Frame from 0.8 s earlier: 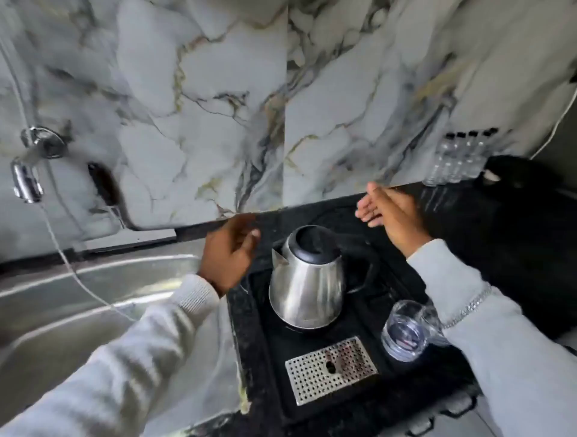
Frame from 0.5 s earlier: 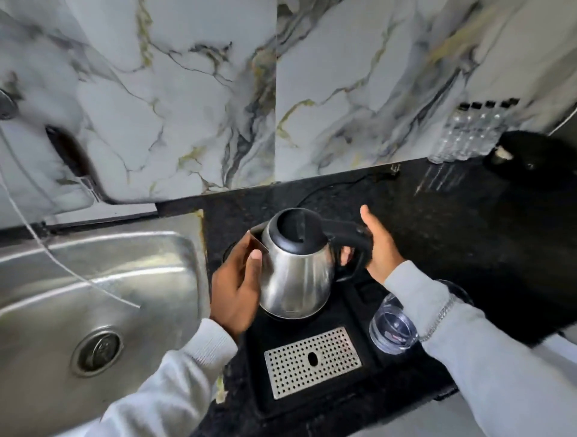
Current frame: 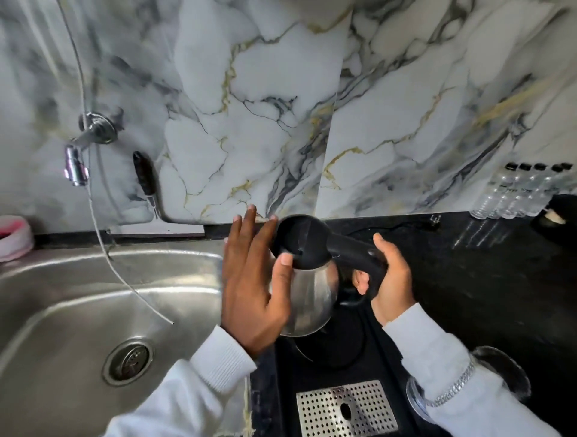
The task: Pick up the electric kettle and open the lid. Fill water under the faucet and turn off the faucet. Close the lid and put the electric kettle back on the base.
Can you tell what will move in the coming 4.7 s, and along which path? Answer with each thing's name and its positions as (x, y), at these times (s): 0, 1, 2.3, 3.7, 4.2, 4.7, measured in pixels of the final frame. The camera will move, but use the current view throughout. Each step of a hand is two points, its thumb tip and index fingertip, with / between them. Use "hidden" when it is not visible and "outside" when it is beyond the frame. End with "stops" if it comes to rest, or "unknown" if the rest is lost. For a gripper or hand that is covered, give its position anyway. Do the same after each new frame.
stainless steel electric kettle with black lid and handle: (301, 278) (72, 276) (72, 235) (86, 247) (73, 263) (127, 283)
left hand: (285, 253)/(276, 218) (116, 217)/(113, 190) (70, 177)/(80, 176) (49, 159)/(46, 135) (64, 234)/(62, 197) (84, 252)/(83, 222)
right hand: (372, 237)/(365, 273) (176, 258)/(156, 281) (148, 217)/(133, 231) (161, 219)/(147, 238) (185, 224)/(167, 251) (231, 234)/(218, 261)

